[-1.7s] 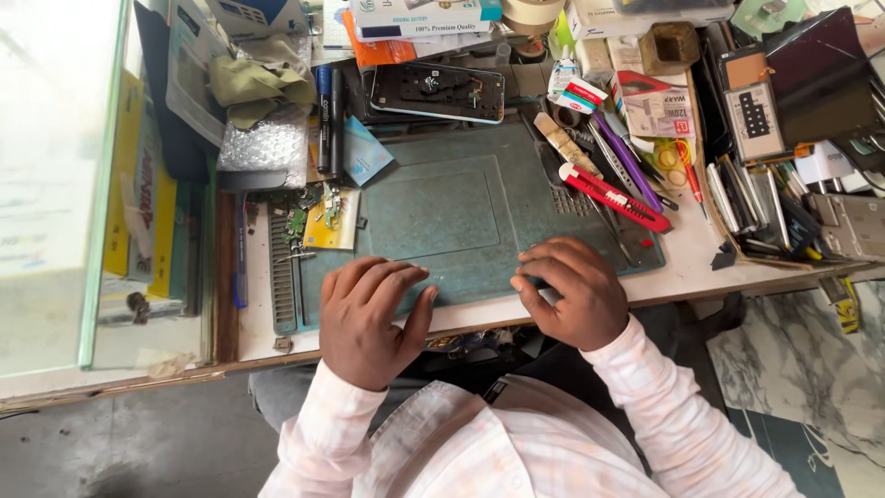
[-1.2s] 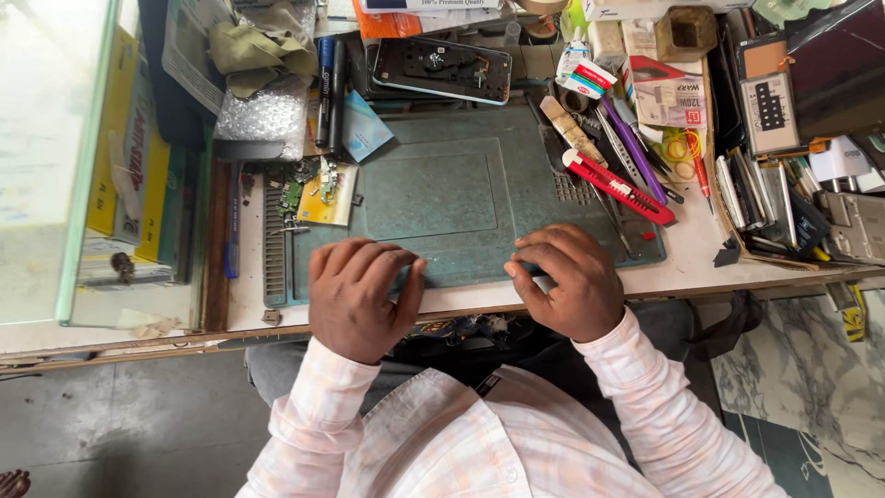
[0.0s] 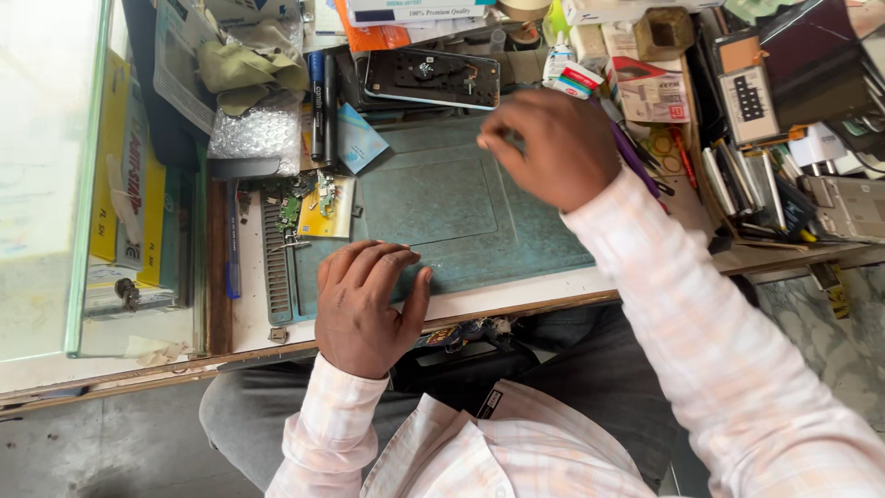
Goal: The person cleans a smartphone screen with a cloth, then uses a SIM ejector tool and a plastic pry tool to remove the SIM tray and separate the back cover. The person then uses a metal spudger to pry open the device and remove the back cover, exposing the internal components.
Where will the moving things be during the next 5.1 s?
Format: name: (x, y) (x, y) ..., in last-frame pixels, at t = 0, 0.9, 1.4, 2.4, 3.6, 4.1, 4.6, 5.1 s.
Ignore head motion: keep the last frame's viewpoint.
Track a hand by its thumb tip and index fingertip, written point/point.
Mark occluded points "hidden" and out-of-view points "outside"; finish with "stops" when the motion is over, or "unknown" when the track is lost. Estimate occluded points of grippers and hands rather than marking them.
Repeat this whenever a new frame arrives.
black smartphone: hidden (419, 103) (425, 93) (439, 246) (485, 254) (478, 259) (464, 254) (464, 254)
opened phone with light blue frame: (431, 79) (454, 67) (492, 61) (420, 100) (440, 97) stops
light green cleaning cloth: (250, 76) (250, 76) (250, 76) (250, 76) (250, 76) (250, 76) (273, 75) (471, 182)
left hand: (424, 273)/(412, 257) (442, 191)/(409, 148) (422, 128)/(387, 57) (435, 293)/(404, 219) (455, 293)/(461, 202) (464, 301)/(440, 214) (277, 85)/(256, 35) (473, 226)/(452, 192)
right hand: (484, 143)/(496, 137) (503, 94)/(516, 90) (544, 90)/(557, 87) (463, 121)/(468, 114) (507, 294)/(515, 184) (507, 293)/(503, 190) (497, 271)/(519, 191) (521, 267)/(540, 212)

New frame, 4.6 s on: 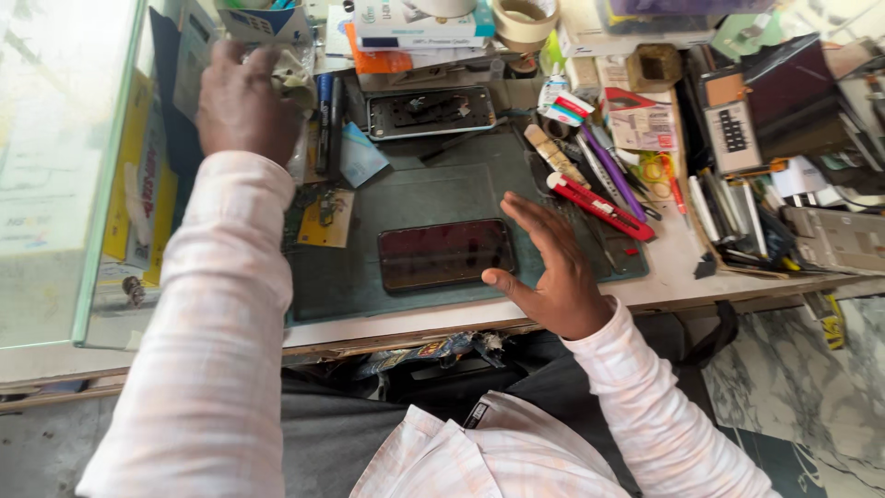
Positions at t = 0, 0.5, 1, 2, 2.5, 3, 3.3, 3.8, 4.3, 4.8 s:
light green cleaning cloth: (288, 91) (466, 190) (500, 240) (492, 258) (510, 253) (538, 273) (549, 265) (545, 276) (420, 85) (263, 110)
left hand: (291, 100)/(275, 55) (463, 229)/(445, 196) (392, 295)/(383, 273) (400, 300)/(386, 283) (405, 300)/(389, 284) (405, 298)/(390, 279) (424, 309)/(385, 274) (418, 310)/(380, 272) (410, 298)/(383, 276) (405, 295)/(380, 273)
right hand: (486, 278)/(509, 203) (508, 272)/(526, 221) (508, 294)/(510, 234) (502, 315)/(496, 269) (497, 308)/(485, 274) (544, 292)/(535, 276) (550, 270)/(541, 244) (539, 282)/(525, 259) (413, 84)/(428, 83) (465, 230)/(449, 183)

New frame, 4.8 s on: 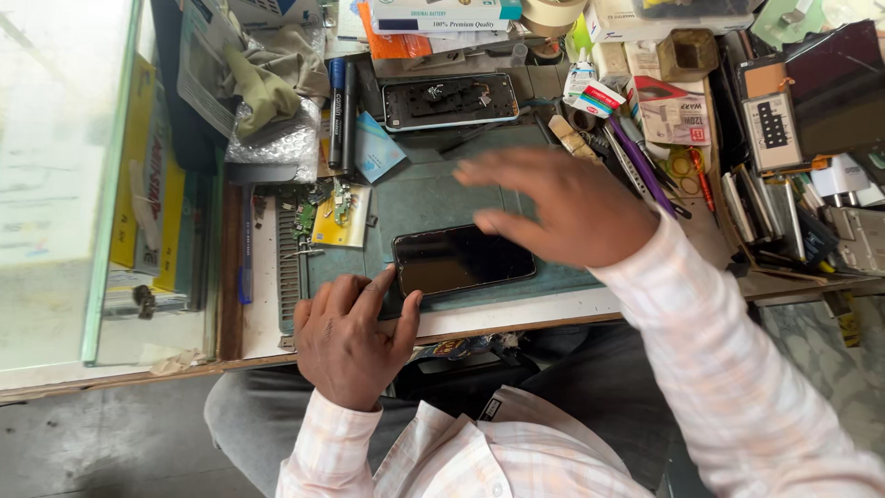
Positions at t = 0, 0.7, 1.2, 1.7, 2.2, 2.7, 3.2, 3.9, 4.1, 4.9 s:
black smartphone: (463, 259) (468, 259) (471, 266) (473, 267) (474, 267) (474, 273) (480, 282) (481, 284) (478, 286) (467, 277)
left hand: (416, 291)/(389, 268) (423, 298)/(388, 259) (424, 300)/(395, 256) (425, 307)/(400, 265) (423, 305)/(398, 268) (421, 304)/(396, 283) (421, 302)/(396, 287) (424, 306)/(399, 282) (433, 301)/(414, 269) (425, 281)/(407, 261)
right hand: (480, 225)/(463, 175) (527, 292)/(525, 209) (544, 292)/(541, 240) (545, 291)/(544, 268) (548, 293)/(557, 286) (553, 287)/(557, 281) (551, 292)/(562, 285) (553, 292)/(567, 284) (557, 298)/(562, 291) (593, 336)/(605, 335)

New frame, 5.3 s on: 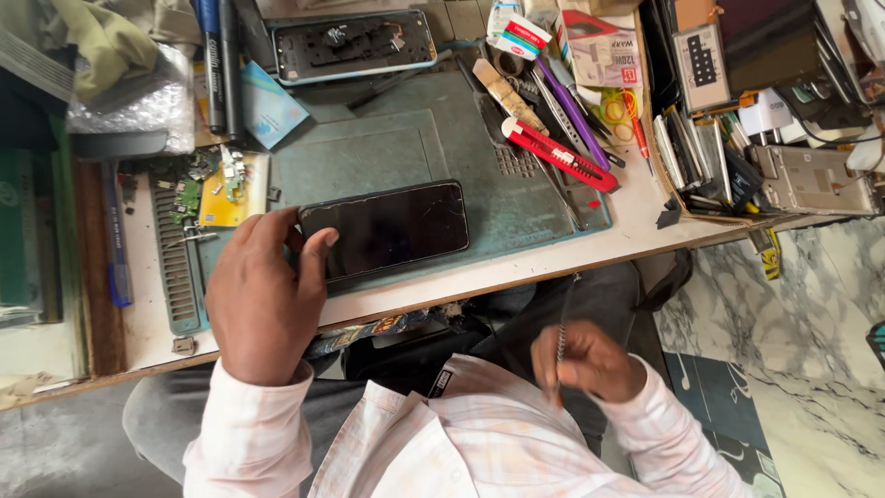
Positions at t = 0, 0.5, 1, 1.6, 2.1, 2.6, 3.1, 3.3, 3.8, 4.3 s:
SIM ejector pin on braided cord: (561, 343) (520, 384) (464, 351) (605, 343) (462, 374) (415, 357) (359, 362) (357, 383) (354, 385) (353, 367)
left hand: (330, 234)/(297, 219) (445, 443)/(419, 314) (420, 400)/(424, 396) (491, 397)/(493, 356) (424, 413)/(395, 392) (416, 383)/(399, 355) (350, 358)/(368, 370) (348, 352)/(363, 375) (339, 351)/(364, 378) (313, 358)/(365, 356)
right hand: (564, 374)/(555, 381) (463, 433)/(450, 424) (509, 400)/(476, 333) (593, 342)/(599, 365) (522, 371)/(488, 408) (473, 326)/(441, 379) (444, 384)/(448, 376) (398, 405)/(393, 381) (367, 385)/(359, 368) (361, 362)/(370, 347)

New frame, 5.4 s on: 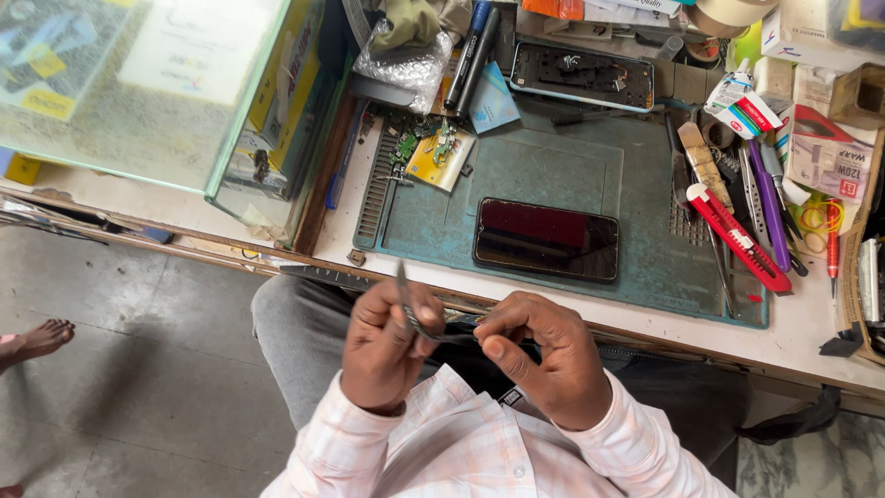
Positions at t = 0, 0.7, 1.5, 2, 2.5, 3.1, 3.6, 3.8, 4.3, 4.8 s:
black smartphone: (546, 241) (546, 241) (546, 241) (546, 241) (546, 241) (553, 257) (554, 267) (554, 266) (549, 277) (546, 280)
SIM ejector pin on braided cord: (422, 321) (540, 314) (558, 342) (550, 325) (599, 289) (622, 256) (572, 254) (571, 254) (570, 266) (552, 271)
left hand: (409, 313)/(434, 319) (476, 349)/(471, 338) (547, 358)/(540, 342) (534, 323)/(528, 306) (518, 255)/(470, 193) (526, 269)/(504, 215) (531, 286)/(516, 254) (531, 283)/(515, 252) (528, 290)/(515, 267) (514, 291)/(512, 273)
right hand: (491, 352)/(482, 336) (621, 315)/(604, 305) (554, 379)/(564, 297) (558, 348)/(550, 303) (586, 301)/(582, 273) (623, 268)/(622, 245) (586, 258)/(582, 239) (583, 257)/(579, 238) (582, 269)/(578, 254) (567, 280)/(564, 263)

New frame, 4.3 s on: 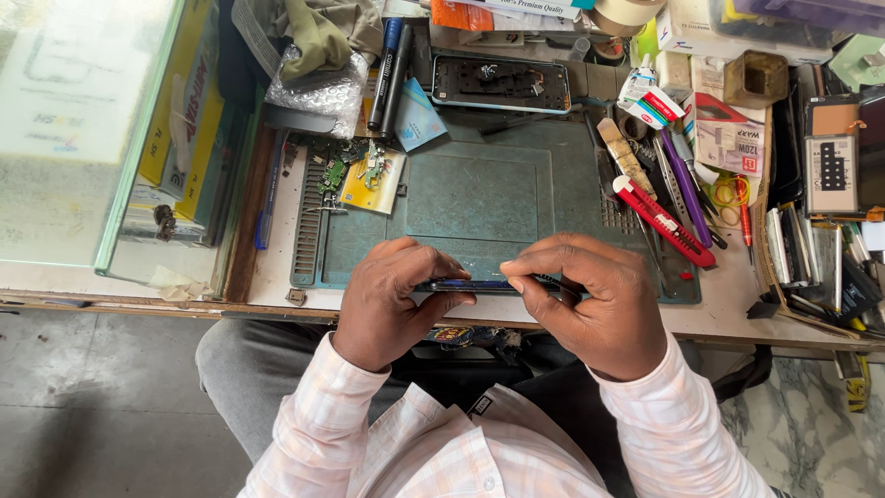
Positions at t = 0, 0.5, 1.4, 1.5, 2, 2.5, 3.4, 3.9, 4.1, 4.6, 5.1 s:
black smartphone: (494, 286) (490, 290) (504, 289) (506, 290) (512, 278) (486, 247) (518, 242) stops
SIM ejector pin on braided cord: (506, 278) (490, 284) (540, 276) (551, 275) (596, 262) (539, 279) (489, 265) (478, 261) (476, 262) (462, 264) (506, 271)
left hand: (472, 304)/(456, 283) (459, 306)/(453, 289) (463, 303)/(450, 289) (464, 304)/(451, 290) (474, 291)/(463, 263) (469, 237)/(454, 196) (456, 274)/(463, 232) (467, 276)/(463, 234) (468, 275)/(465, 236) (454, 275)/(465, 237) (463, 274)/(466, 238)
right hand: (518, 279)/(513, 265) (506, 292)/(500, 276) (552, 281)/(553, 271) (561, 278)/(566, 266) (606, 266)/(615, 253) (551, 284)/(552, 270) (506, 275)/(509, 260) (495, 270)/(497, 254) (492, 272)/(494, 258) (480, 273)/(482, 259) (522, 284)/(524, 271)

